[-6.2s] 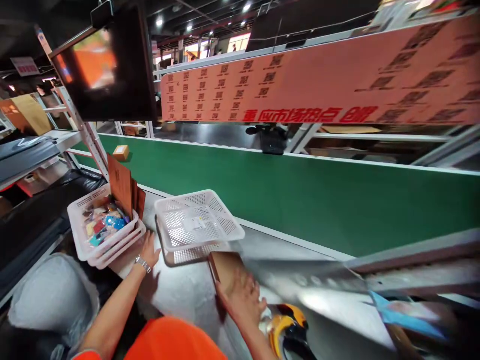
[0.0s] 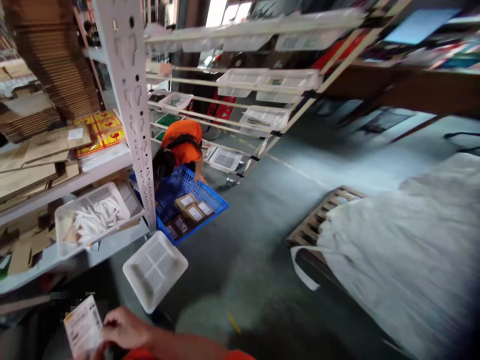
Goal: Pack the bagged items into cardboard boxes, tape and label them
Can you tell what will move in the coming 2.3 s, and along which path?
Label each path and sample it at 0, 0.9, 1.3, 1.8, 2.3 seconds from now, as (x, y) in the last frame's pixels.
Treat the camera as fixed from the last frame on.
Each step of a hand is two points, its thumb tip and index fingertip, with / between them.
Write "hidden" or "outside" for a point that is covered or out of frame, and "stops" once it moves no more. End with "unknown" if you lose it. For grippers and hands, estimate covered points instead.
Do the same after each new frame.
white shipping label: (84, 327) (120, 272) (113, 275) (112, 275) (117, 287)
right hand: (99, 338)/(102, 339) (139, 298)/(135, 302) (135, 289)/(132, 291) (131, 287)/(130, 293) (123, 298)/(127, 308)

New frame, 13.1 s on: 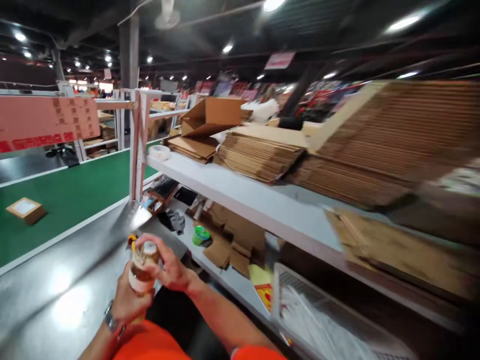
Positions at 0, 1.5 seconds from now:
left hand: (153, 292)/(146, 270) (145, 290)/(137, 262)

